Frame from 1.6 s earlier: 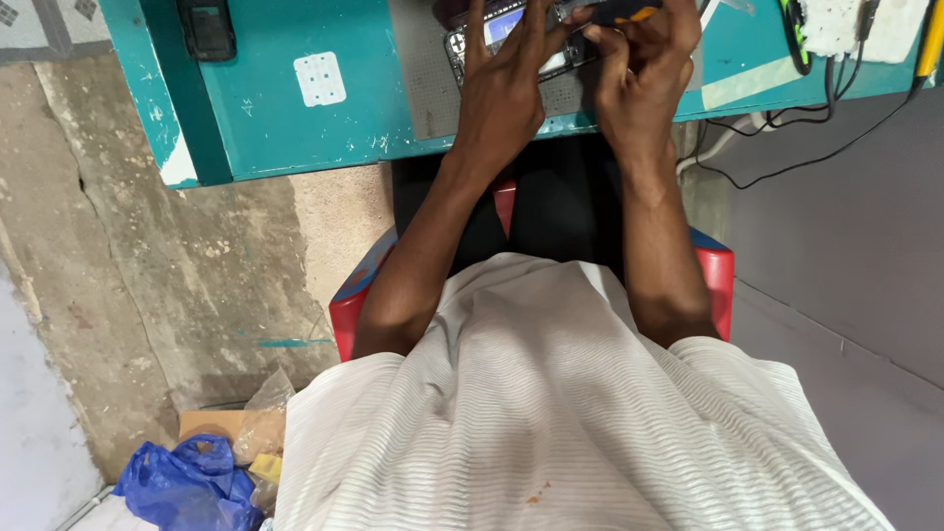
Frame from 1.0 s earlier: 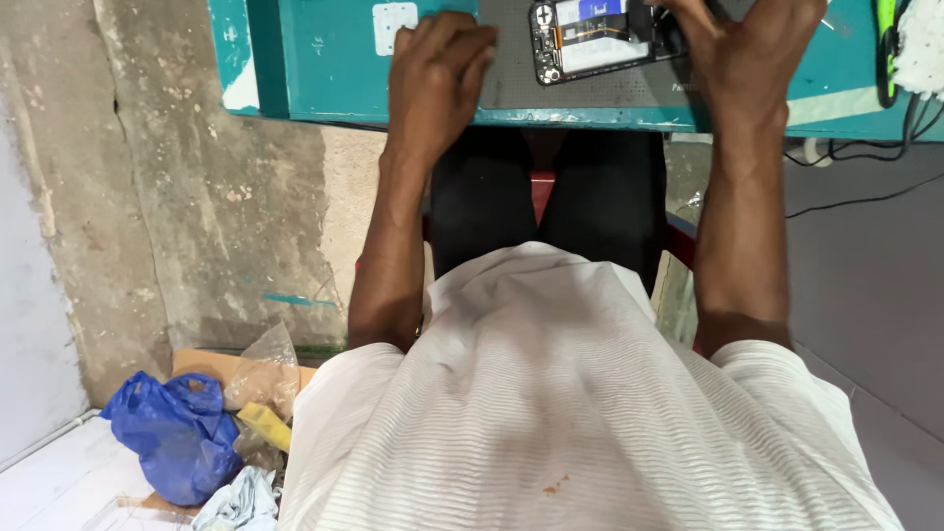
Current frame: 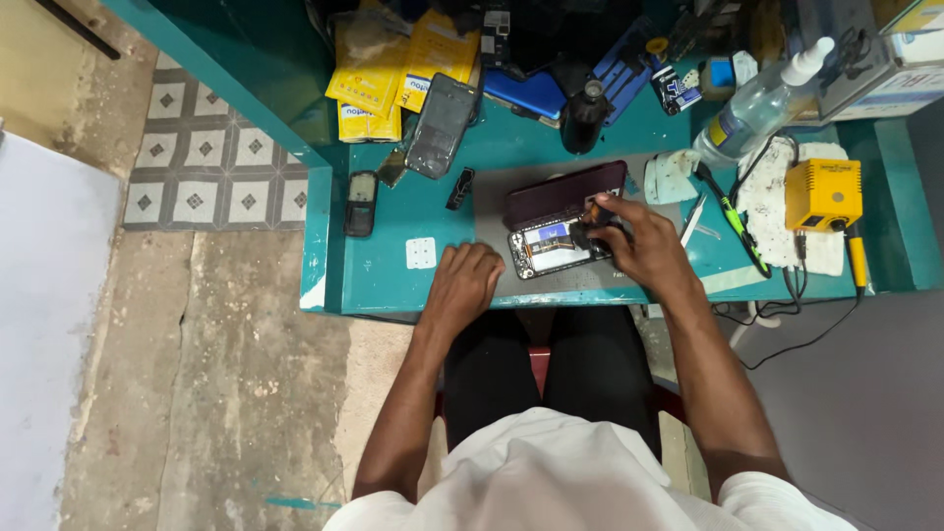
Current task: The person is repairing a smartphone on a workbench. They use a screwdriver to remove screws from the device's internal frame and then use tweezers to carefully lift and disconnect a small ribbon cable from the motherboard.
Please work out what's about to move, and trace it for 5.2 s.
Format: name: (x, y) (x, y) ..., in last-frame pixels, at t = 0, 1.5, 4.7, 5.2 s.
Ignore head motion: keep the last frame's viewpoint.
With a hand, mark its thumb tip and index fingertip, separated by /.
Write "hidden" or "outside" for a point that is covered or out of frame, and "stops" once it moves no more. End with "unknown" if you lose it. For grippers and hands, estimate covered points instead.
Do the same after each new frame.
dark blue and orange screwdriver: (597, 214) (624, 204) hidden hidden
left hand: (500, 268)/(497, 264) (474, 240)/(474, 247) (540, 281)/(545, 284) (532, 285)/(537, 287)
right hand: (592, 234)/(602, 195) (633, 212)/(632, 186) (634, 215)/(636, 229) unknown

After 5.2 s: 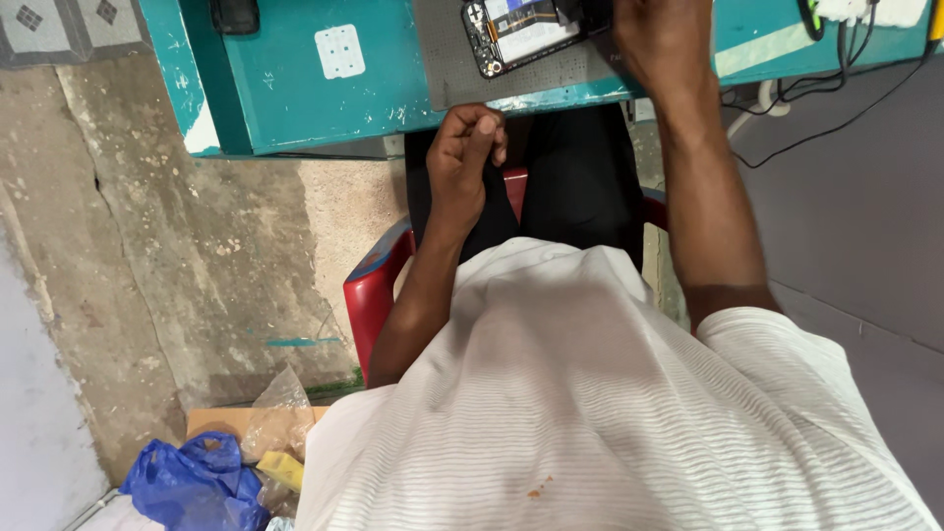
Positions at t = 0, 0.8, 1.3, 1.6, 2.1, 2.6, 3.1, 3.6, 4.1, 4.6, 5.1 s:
dark blue and orange screwdriver: hidden (707, 91) (696, 118) (700, 117) (719, 80) (755, 45) (753, 85) (751, 70) outside outside outside
left hand: (488, 123)/(496, 124) (556, 110)/(567, 105) (559, 108)/(571, 102) (560, 109)/(572, 101) (585, 103)/(591, 96) (619, 54)/(615, 37) (619, 66)/(615, 44) (622, 66)/(616, 46) (595, 31)/(621, 5) (580, 38)/(613, 10) (575, 41)/(611, 9)

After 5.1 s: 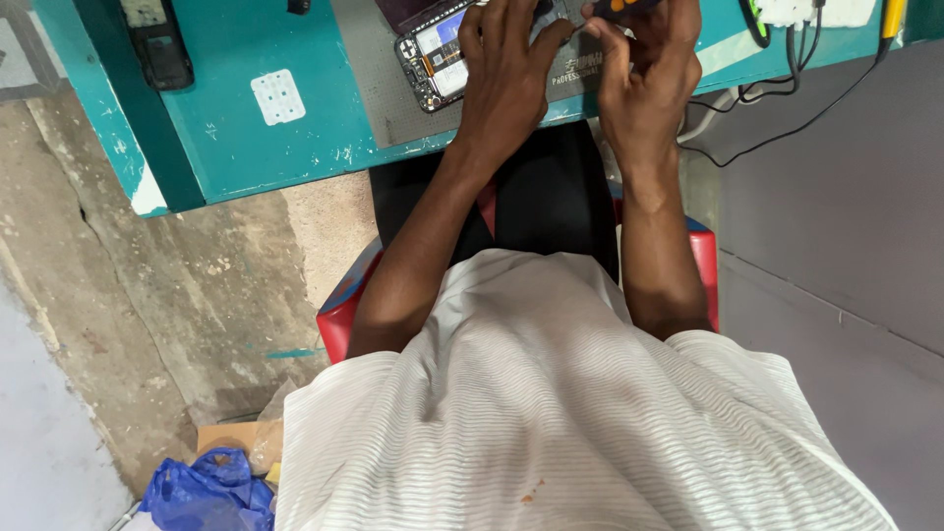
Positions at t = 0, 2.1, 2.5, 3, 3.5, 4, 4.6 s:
dark blue and orange screwdriver: (619, 6) outside outside outside outside outside outside
left hand: (531, 57)/(563, 23) (406, 171)/(400, 168) (436, 192)/(432, 185) (434, 192)/(433, 178) (431, 192)/(431, 174) stops
right hand: (605, 18)/outside (568, 26)/outside (582, 7)/outside (587, 14)/outside outside outside outside

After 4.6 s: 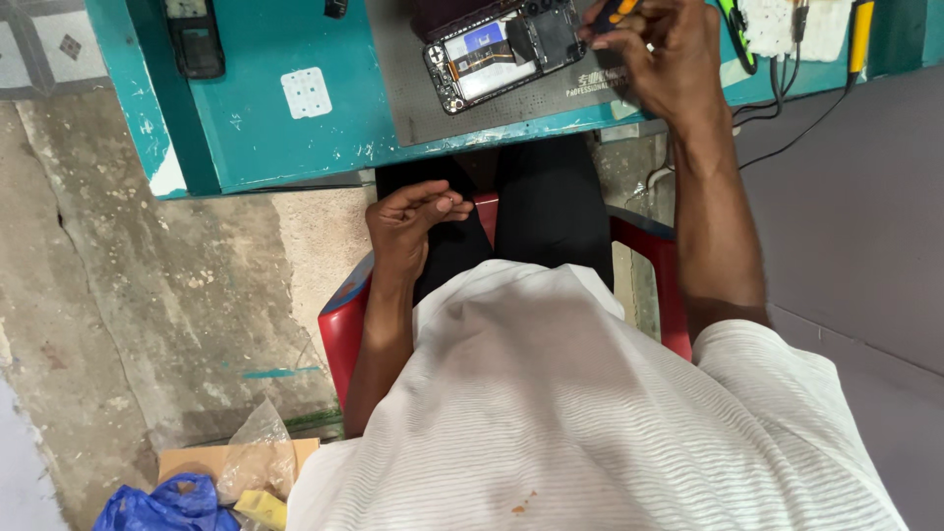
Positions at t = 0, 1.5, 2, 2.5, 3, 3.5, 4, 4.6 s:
dark blue and orange screwdriver: (612, 13) hidden hidden (606, 10) (638, 10) (663, 141) (661, 146) (649, 139)
left hand: (444, 200)/(444, 182) (449, 197)/(449, 182) (457, 197)/(457, 181) (464, 194)/(462, 179) (492, 163)/(490, 146) (528, 153)/(529, 126) (531, 156)/(531, 128) (529, 157)/(529, 134)

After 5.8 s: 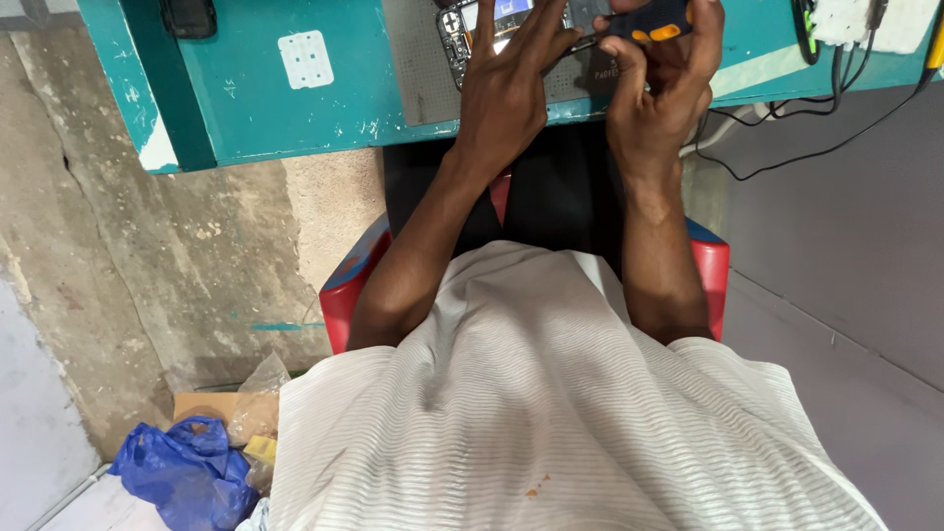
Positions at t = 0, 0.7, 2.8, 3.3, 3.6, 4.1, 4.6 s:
dark blue and orange screwdriver: (643, 24) (639, 25) hidden hidden hidden (598, 10) (592, 12)
left hand: (530, 54)/outside (538, 50)/(571, 13) (439, 68)/(433, 12) (435, 66)/(432, 8) (434, 70)/(428, 10) (435, 66)/(429, 8) (464, 69)/(467, 17)

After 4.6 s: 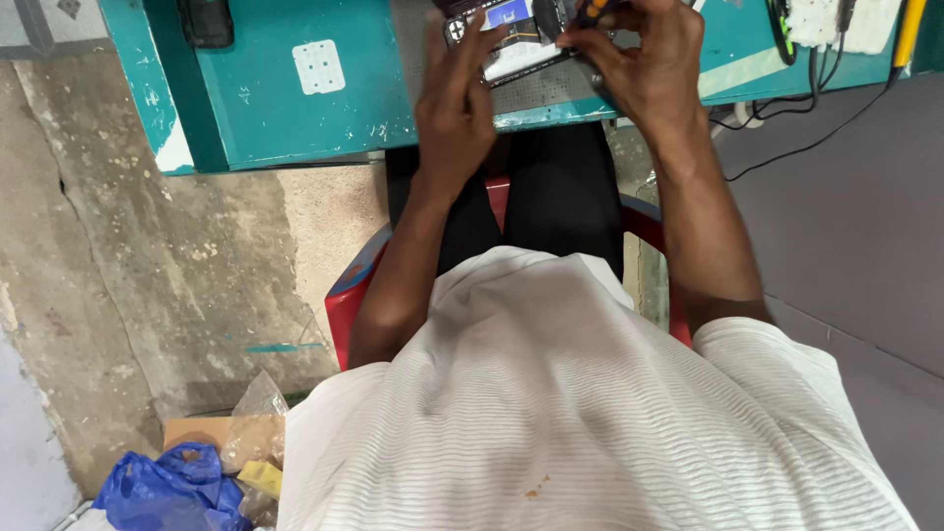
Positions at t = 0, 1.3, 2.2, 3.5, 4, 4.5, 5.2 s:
dark blue and orange screwdriver: (593, 10) (599, 4) (585, 5) (592, 20) hidden hidden outside
opened smartphone with exposed battery: (516, 32) (528, 21) (518, 33) (523, 41) (527, 44) (523, 35) (547, 5)
left hand: (473, 70)/(478, 17) (595, 36)/outside (448, 65)/(424, 21) (487, 99)/(436, 7) (486, 99)/(436, 8) (486, 97)/(434, 4) (491, 96)/(442, 2)
right hand: (570, 23)/outside (574, 29)/outside (580, 30)/outside (611, 16)/outside unknown

